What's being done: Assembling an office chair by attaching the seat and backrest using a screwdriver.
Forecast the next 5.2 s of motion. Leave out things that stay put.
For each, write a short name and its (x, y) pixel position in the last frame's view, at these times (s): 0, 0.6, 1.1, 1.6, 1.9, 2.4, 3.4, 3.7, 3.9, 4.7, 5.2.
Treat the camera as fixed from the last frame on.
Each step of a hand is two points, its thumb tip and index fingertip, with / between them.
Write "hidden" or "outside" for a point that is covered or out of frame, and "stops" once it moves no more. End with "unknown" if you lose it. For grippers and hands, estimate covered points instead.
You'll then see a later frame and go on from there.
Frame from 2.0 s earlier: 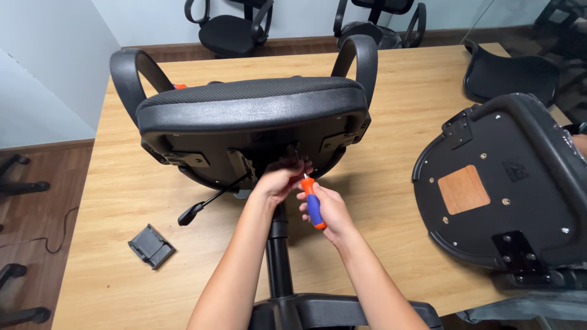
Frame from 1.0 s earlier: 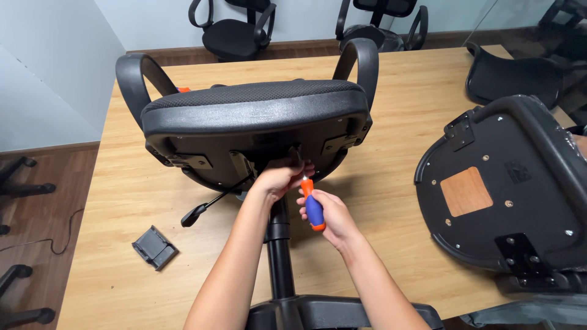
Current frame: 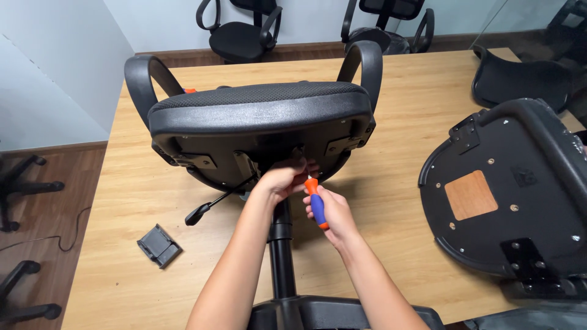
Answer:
orange and blue screwdriver: (314, 195) (314, 194) (315, 192) (310, 192) (305, 193) (310, 192) (311, 186) (314, 185) (316, 186) (321, 205) (303, 207)
left hand: (307, 160)/(310, 164) (306, 171)/(314, 167) (308, 177)/(315, 173) (312, 176)/(314, 172) (317, 181)/(313, 180) (310, 179)/(312, 174) (311, 169)/(315, 178) (310, 169)/(315, 174) (314, 171)/(318, 174) (317, 195)/(311, 193) (288, 194)/(287, 185)
right hand: (319, 187)/(308, 191) (320, 186)/(309, 189) (320, 183)/(309, 190) (314, 188)/(305, 193) (296, 202)/(308, 197) (306, 196)/(302, 194) (309, 177)/(305, 190) (303, 181)/(301, 188) (311, 180)/(313, 187) (313, 200)/(312, 213) (299, 207)/(298, 218)

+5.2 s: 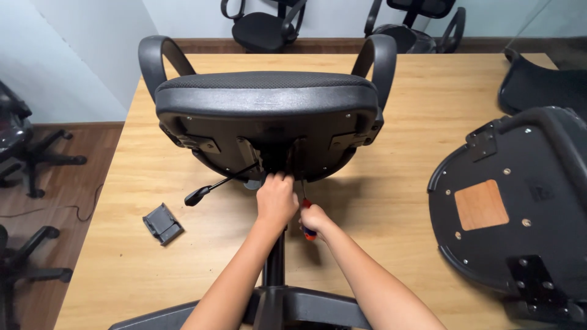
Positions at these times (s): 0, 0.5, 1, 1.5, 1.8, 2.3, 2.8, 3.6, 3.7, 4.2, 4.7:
orange and blue screwdriver: (306, 207) (309, 205) (310, 204) (313, 204) (312, 205) (313, 203) (308, 226) (310, 202) stops
left hand: (290, 193)/(290, 183) (292, 192)/(292, 187) (295, 192)/(295, 188) (296, 192)/(296, 188) (296, 193)/(296, 188) (297, 191)/(296, 187) (304, 199)/(304, 191) (322, 227)/(312, 222) (322, 228)/(312, 223) (324, 219)/(318, 224) (320, 221)/(321, 225)
right hand: (302, 206)/(300, 218) (305, 212)/(300, 214) (306, 210)/(302, 211) (309, 211)/(309, 212) (306, 207)/(310, 204) (309, 207)/(310, 207) (304, 197)/(297, 205) (304, 203)/(309, 206) (304, 205)/(312, 204) (307, 198)/(308, 201) (304, 203)/(318, 201)

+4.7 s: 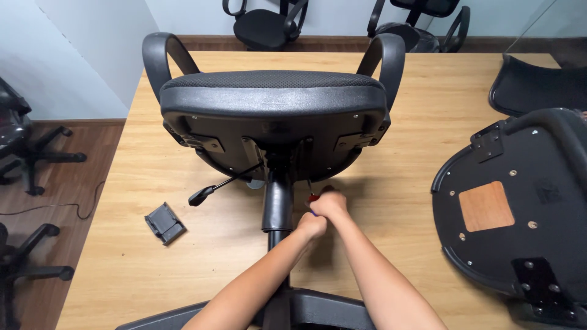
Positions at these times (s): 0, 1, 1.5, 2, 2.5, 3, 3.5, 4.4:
orange and blue screwdriver: (313, 201) (320, 207) (239, 180) (109, 234) (144, 262) (147, 270) (145, 270) (140, 269)
left hand: (323, 221)/(323, 225) (332, 216)/(330, 218) (252, 185)/(248, 175) (125, 237)/(119, 233) (153, 267)/(147, 263) (155, 275)/(144, 268) (180, 180)/(175, 189) (246, 193)/(246, 186)
right hand: (307, 203)/(321, 200) (314, 205)/(323, 203) (244, 182)/(249, 174) (138, 227)/(147, 212) (136, 234)/(145, 219) (150, 225)/(156, 210) (224, 198)/(241, 190) (329, 107)/(343, 117)

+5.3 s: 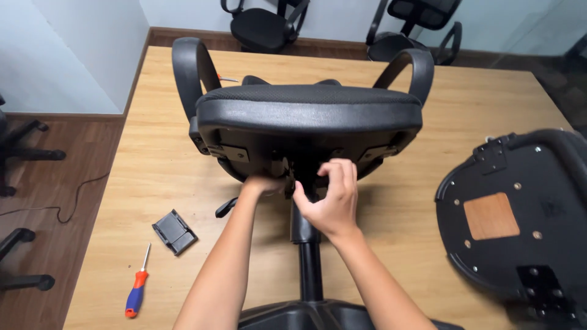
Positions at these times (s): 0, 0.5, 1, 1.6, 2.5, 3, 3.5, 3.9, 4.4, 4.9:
black mesh-back office chair: (305, 145) (314, 142) (316, 139) (336, 148) (324, 141) (309, 137) (314, 138) (330, 126) (373, 114) (351, 155)
left hand: (286, 184)/(277, 189) (287, 188)/(277, 178) (286, 184)/(274, 181) (289, 183)/(285, 181) (290, 186)/(278, 181) (287, 181)/(270, 174) (280, 179)/(273, 177) (292, 161)/(280, 159) (300, 103)/(292, 105) (274, 118)/(267, 115)
right hand: (299, 184)/(322, 173) (299, 257)/(309, 252) (305, 265)/(310, 262) (310, 266)/(314, 266) (342, 259)/(334, 244) (289, 196)/(278, 207) (288, 209)/(287, 213) (290, 201)/(288, 203) (311, 161)/(310, 157) (307, 144)/(310, 133)

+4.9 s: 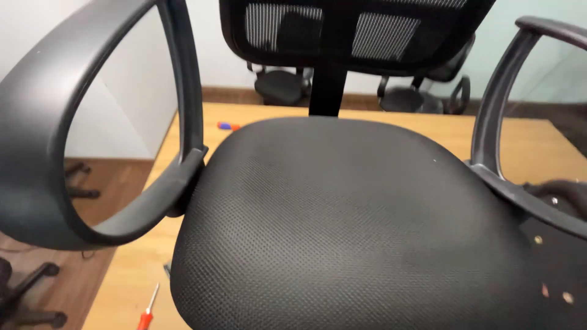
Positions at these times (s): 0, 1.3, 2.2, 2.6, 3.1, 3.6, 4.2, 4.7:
black mesh-back office chair: (353, 229) (338, 286) (342, 311) outside hidden outside outside outside
left hand: (273, 187)/(267, 182) outside outside/(264, 306) outside/(302, 303) unknown
right hand: (309, 211)/(313, 199) outside (342, 322)/(368, 279) outside unknown

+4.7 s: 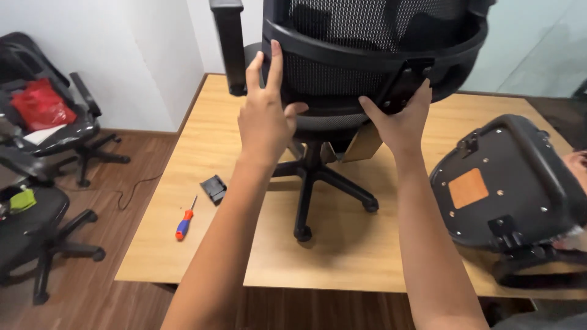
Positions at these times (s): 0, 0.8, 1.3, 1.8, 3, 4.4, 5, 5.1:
black mesh-back office chair: (330, 96) (307, 64) (298, 58) stops
small black plastic cover: (215, 190) (215, 190) (215, 190) (224, 198) (267, 58) (284, 36) (280, 32) (280, 33)
left hand: (302, 106)/(274, 42) (265, 88)/(233, 46) (229, 150)/(227, 147) (229, 194)/(231, 192) (264, 54)/(279, 47) (288, 41)/(276, 33) (286, 35)/(280, 36) (285, 37)/(275, 33)
right hand: (362, 101)/(405, 76) (295, 63)/(338, 44) (277, 78)/(295, 57) (240, 97)/(241, 91) (287, 73)/(290, 54) (302, 56)/(308, 46) (299, 47)/(305, 42) (299, 51)/(306, 47)

